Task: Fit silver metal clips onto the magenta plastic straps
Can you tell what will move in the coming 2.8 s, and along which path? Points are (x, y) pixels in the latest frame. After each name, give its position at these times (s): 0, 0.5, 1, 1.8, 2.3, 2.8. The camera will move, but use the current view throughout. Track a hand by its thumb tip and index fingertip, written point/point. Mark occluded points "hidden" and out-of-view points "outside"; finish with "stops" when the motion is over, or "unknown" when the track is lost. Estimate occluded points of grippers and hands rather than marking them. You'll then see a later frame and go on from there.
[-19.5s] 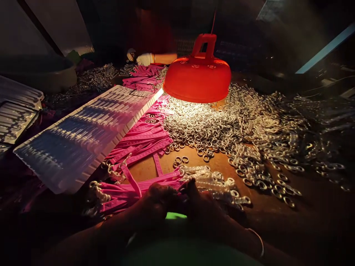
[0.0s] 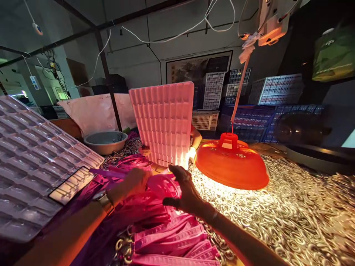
bunch of magenta straps: (157, 186) (156, 208) (155, 195) (169, 173) (165, 177) (164, 175)
left hand: (145, 185)/(146, 182) (138, 217)/(152, 198) (143, 196)/(146, 194) (162, 176)/(163, 169) (164, 175)/(164, 173) (161, 174)/(160, 167)
right hand: (166, 199)/(170, 167) (166, 228)/(155, 199) (166, 206)/(160, 191) (176, 177)/(175, 170) (167, 176)/(164, 167) unknown

